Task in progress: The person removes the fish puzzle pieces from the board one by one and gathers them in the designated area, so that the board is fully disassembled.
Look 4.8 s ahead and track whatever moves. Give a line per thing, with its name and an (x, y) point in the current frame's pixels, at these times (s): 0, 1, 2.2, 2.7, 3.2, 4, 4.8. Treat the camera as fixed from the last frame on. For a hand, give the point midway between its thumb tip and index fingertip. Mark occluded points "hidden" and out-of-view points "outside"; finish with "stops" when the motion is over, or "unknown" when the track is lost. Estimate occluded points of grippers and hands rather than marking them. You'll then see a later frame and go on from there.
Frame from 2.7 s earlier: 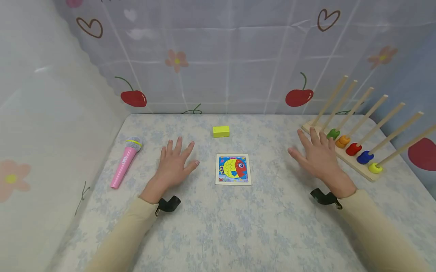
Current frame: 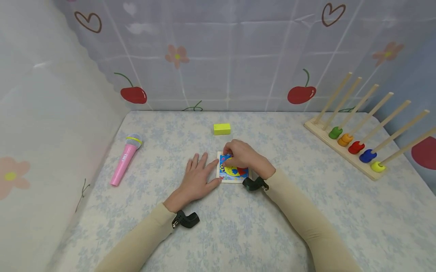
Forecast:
blue corner puzzle piece: (225, 158) (225, 157) (250, 147) (266, 153) stops
right hand: (226, 160) (224, 160) (251, 147) (266, 152) (266, 152) (268, 150) (270, 146)

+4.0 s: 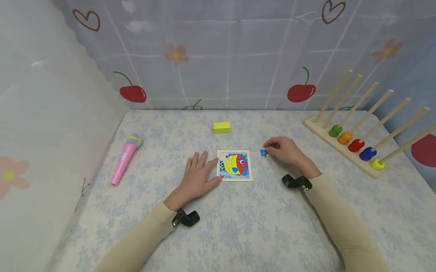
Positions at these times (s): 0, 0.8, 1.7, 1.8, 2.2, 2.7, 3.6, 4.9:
blue and yellow fish-back puzzle piece: (234, 157) (234, 157) (234, 157) (234, 157) (234, 157) (233, 157) (233, 156) (238, 149)
right hand: (268, 148) (270, 145) (245, 141) (238, 143) (233, 150) (232, 156) (233, 157) (240, 147)

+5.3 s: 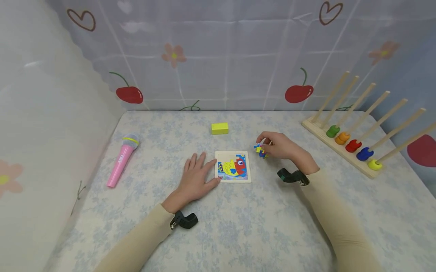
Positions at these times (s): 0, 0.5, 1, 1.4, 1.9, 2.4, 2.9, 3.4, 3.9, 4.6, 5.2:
blue and yellow fish-back puzzle piece: (260, 149) (273, 152) (272, 152) (272, 153) (272, 154) (272, 153) (276, 153) stops
right hand: (261, 146) (274, 149) (274, 150) (274, 151) (274, 150) (274, 151) (273, 146) (256, 150) (243, 156) (241, 160) (241, 160)

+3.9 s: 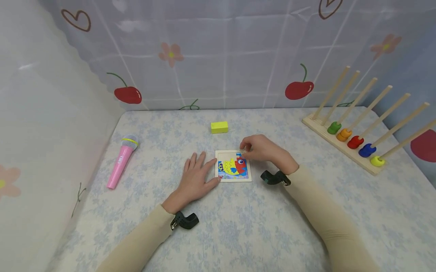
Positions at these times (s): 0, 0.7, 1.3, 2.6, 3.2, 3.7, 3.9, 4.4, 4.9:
blue and red corner puzzle piece: (241, 157) (241, 156) (241, 156) (240, 153) (240, 154) (246, 150) (260, 144) (287, 147) (286, 150)
right hand: (243, 155) (241, 159) (241, 159) (239, 156) (241, 155) (247, 149) (261, 144) (287, 146) (287, 149)

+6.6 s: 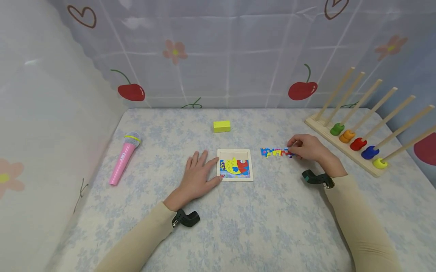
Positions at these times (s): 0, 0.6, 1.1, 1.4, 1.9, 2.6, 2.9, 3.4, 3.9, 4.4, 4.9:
fish-tail puzzle piece with black and white markings: (224, 164) (224, 164) (224, 164) (224, 164) (223, 164) (224, 164) (224, 164) (225, 162) (228, 164) (229, 157) (241, 149)
right hand: (290, 149) (281, 145) (234, 153) (227, 160) (226, 165) (226, 165) (226, 166) (227, 165) (229, 167) (230, 162) (243, 154)

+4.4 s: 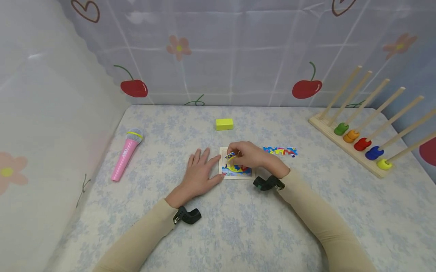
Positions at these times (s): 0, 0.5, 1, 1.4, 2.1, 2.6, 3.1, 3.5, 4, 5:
fish-tail puzzle piece with black and white markings: (231, 156) (244, 147) (268, 159) (270, 161) (269, 160) (270, 160) (270, 160) (270, 160) hidden hidden
right hand: (232, 160) (245, 153) (270, 160) (274, 160) (275, 160) (276, 159) (275, 159) (274, 157) (243, 157) (236, 162)

